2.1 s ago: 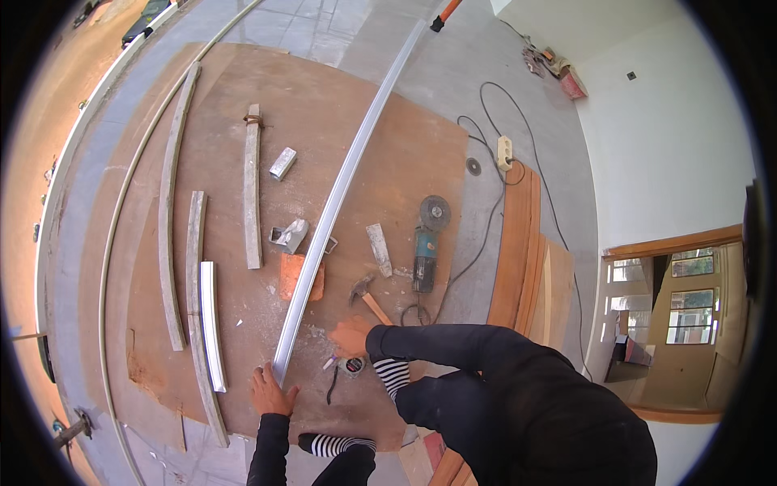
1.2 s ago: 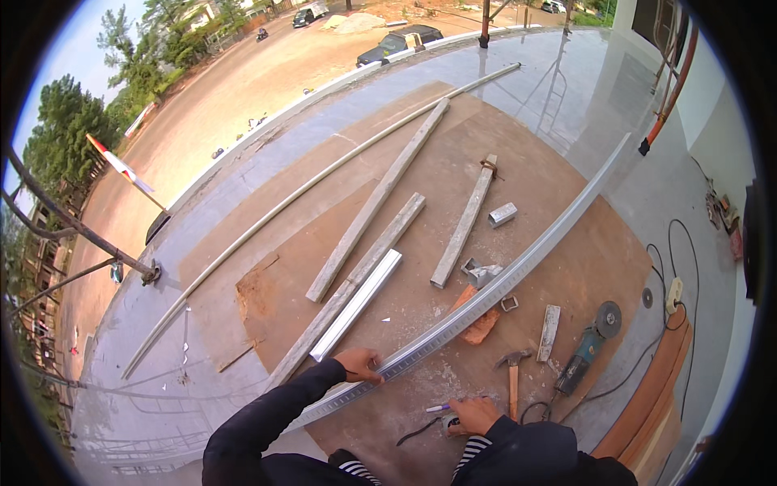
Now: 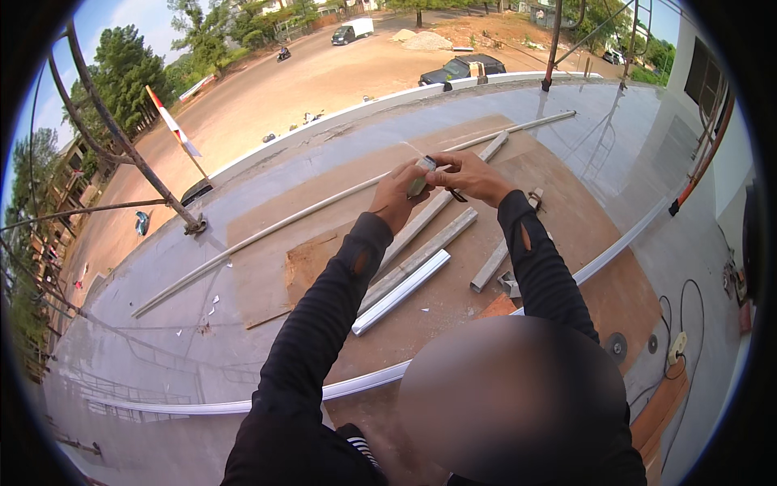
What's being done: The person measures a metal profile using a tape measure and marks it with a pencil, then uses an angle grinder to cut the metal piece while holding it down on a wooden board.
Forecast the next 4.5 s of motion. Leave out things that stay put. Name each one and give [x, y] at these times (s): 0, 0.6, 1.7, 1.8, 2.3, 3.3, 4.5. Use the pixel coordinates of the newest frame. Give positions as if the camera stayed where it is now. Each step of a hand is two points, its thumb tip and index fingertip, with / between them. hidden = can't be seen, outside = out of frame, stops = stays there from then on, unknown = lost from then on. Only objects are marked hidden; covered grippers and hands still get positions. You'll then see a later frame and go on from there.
tape measure with green blade: [421, 180] [434, 215] [418, 259] [418, 258] [430, 242] [423, 242] [452, 287]
left hand: [419, 169]/[426, 169] [434, 206]/[433, 193] [435, 249]/[436, 254] [436, 245]/[437, 250] [445, 236]/[442, 237] [435, 235]/[427, 242] [458, 286]/[462, 287]
right hand: [427, 181]/[422, 164] [443, 194]/[441, 207] [544, 129]/[529, 136] [542, 130]/[525, 138] [477, 177]/[477, 183] [455, 201]/[457, 208] [548, 227]/[538, 233]

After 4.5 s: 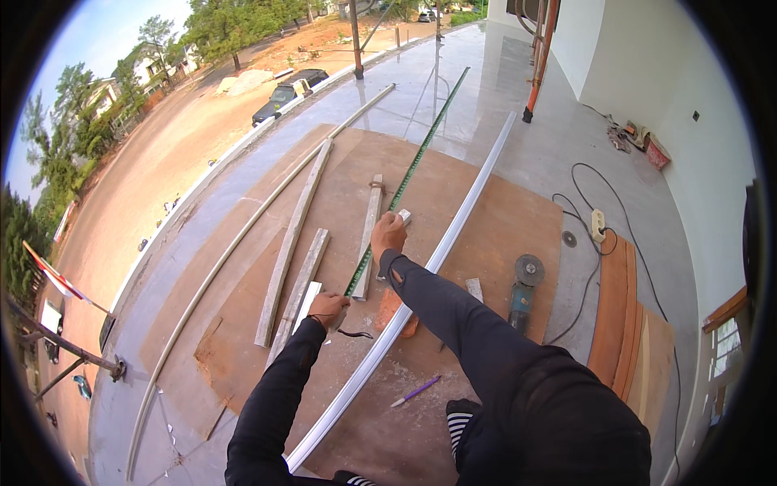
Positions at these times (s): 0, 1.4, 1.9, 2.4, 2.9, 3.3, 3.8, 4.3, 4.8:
tape measure with green blade: [336, 312] [341, 352] [335, 359] [331, 364] [340, 367] [357, 371] [359, 370] [364, 373] [304, 446]
left hand: [343, 307]/[348, 306] [348, 346]/[357, 345] [341, 352]/[351, 351] [336, 357]/[345, 356] [368, 368]/[349, 367] [369, 376]/[354, 369] [372, 376]/[355, 369] [371, 383]/[355, 373] [311, 460]/[301, 445]
right hand: [394, 210]/[389, 219] [454, 210]/[450, 217] [447, 214]/[444, 221] [441, 218]/[439, 226] [441, 215]/[453, 207] [414, 206]/[418, 189] [374, 332]/[370, 323] [377, 354]/[377, 349] [379, 356]/[380, 348]

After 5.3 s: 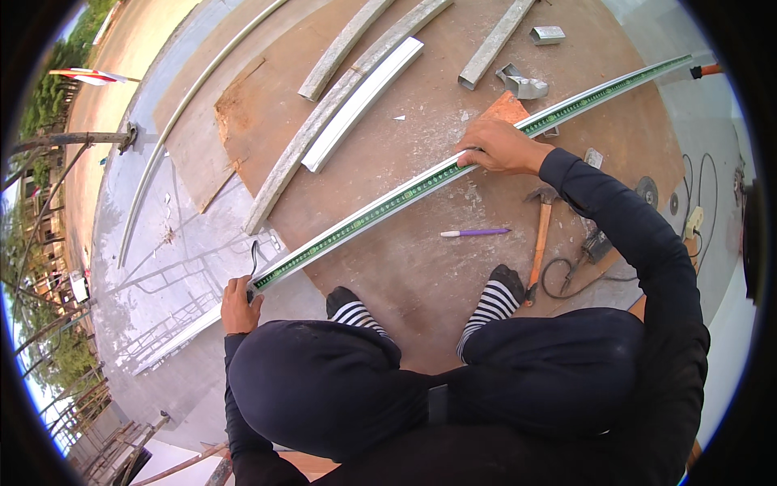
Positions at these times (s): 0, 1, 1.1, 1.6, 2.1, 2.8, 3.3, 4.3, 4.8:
tape measure with green blade: [249, 293] [330, 241] [335, 237] [337, 238] [337, 236] [336, 237] [336, 237] [335, 236] [328, 221]
purple pencil with white cap: [476, 232] [476, 232] [476, 232] [469, 242] [529, 123] [510, 122] [509, 121] [517, 122] [518, 135]
left hand: [258, 300]/[250, 282] [335, 253]/[325, 241] [342, 249]/[332, 237] stops
right hand: [463, 161]/[463, 154] [487, 187]/[504, 180] [489, 231]/[502, 219] [484, 246]/[485, 237] [502, 135]/[494, 130] [488, 143]/[487, 145] [486, 143]/[486, 144] [493, 140]/[490, 140] [492, 151]/[489, 149]

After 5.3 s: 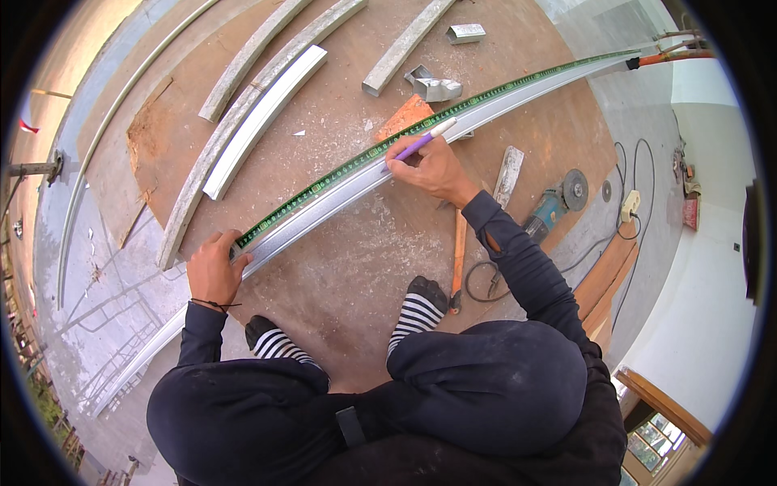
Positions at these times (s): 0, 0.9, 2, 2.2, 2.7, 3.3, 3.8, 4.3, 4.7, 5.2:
tape measure with green blade: [233, 252] [234, 252] [234, 252] [233, 251] [263, 193] [269, 168] [286, 163] [307, 150] [277, 179] [251, 208]
purple pencil with white cap: [420, 143] [419, 141] [451, 131] [449, 131] [436, 84] [363, 117] [380, 118] [358, 120] [346, 139] [316, 148]
right hand: [393, 163]/[392, 161] [394, 166]/[395, 165] [414, 137]/[407, 133] [427, 119]/[422, 102] [407, 96]/[409, 87] [340, 135]/[346, 129] [347, 136]/[354, 133] [325, 142]/[325, 138] [348, 132]/[338, 129] [363, 161]/[365, 141]

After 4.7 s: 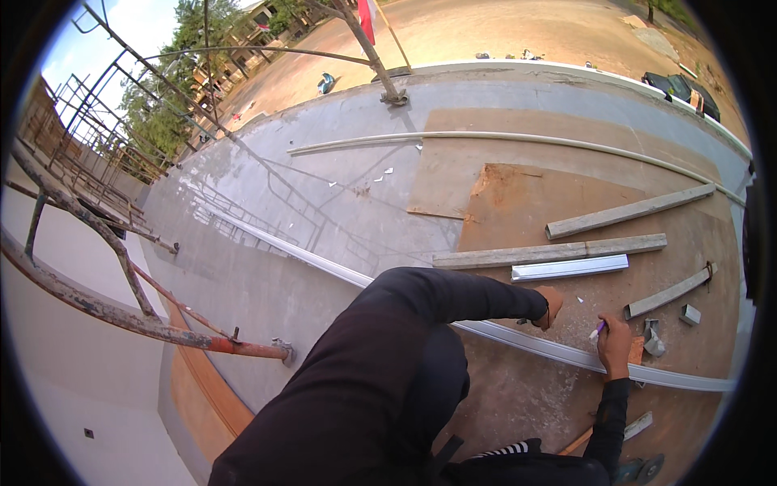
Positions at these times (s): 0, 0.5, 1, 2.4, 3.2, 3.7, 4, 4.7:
long silver metal profile: [516, 339] [516, 339] [541, 345] [571, 343] [571, 343] [571, 343] [571, 343] [565, 341]
tape measure with green blade: [563, 311] [528, 305] stops
purple pencil with white cap: [600, 327] [583, 315] stops
teal angle grinder: [634, 470] [634, 470] [624, 474] [648, 406] [642, 410] [646, 409] [647, 403] [640, 386]
left hand: [539, 327]/[546, 317] [522, 311]/[530, 297] [513, 344]/[526, 328] [611, 440]/[612, 420] [584, 446]/[606, 414] [590, 447]/[605, 417] [589, 449]/[598, 415] [507, 346]/[518, 310]
right hand: [605, 325]/[603, 317] [605, 348]/[615, 339] [616, 471]/[610, 480] [649, 419]/[639, 399] [647, 433]/[642, 396] [655, 432]/[639, 402] [628, 401]/[632, 402] [617, 405]/[634, 394]

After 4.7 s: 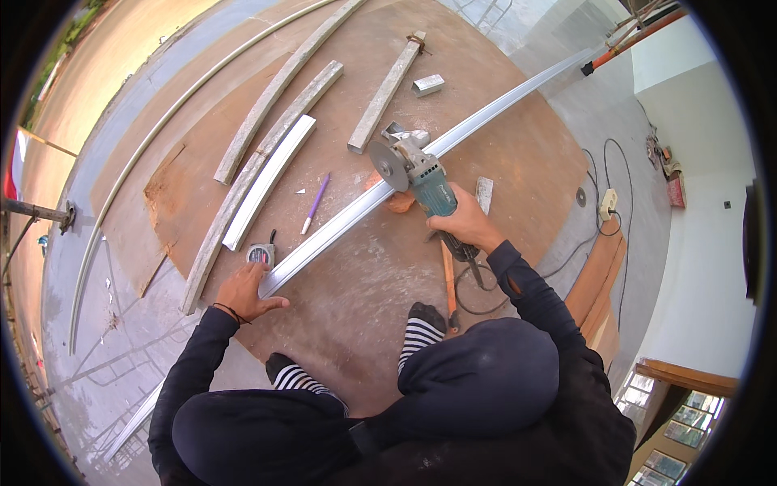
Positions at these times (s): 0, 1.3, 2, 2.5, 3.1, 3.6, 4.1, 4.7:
teal angle grinder: [431, 188] [424, 191] [425, 191] [425, 193] [426, 196] [428, 200] [430, 204] [432, 206]
left hand: [287, 304]/[262, 269] [283, 289]/[268, 276] stops
right hand: [433, 221]/[439, 194] [427, 222]/[434, 195] [424, 223]/[434, 194] [424, 224]/[433, 195] [426, 227]/[434, 198] [428, 232]/[436, 203] [430, 235]/[437, 207] [432, 237]/[440, 209]

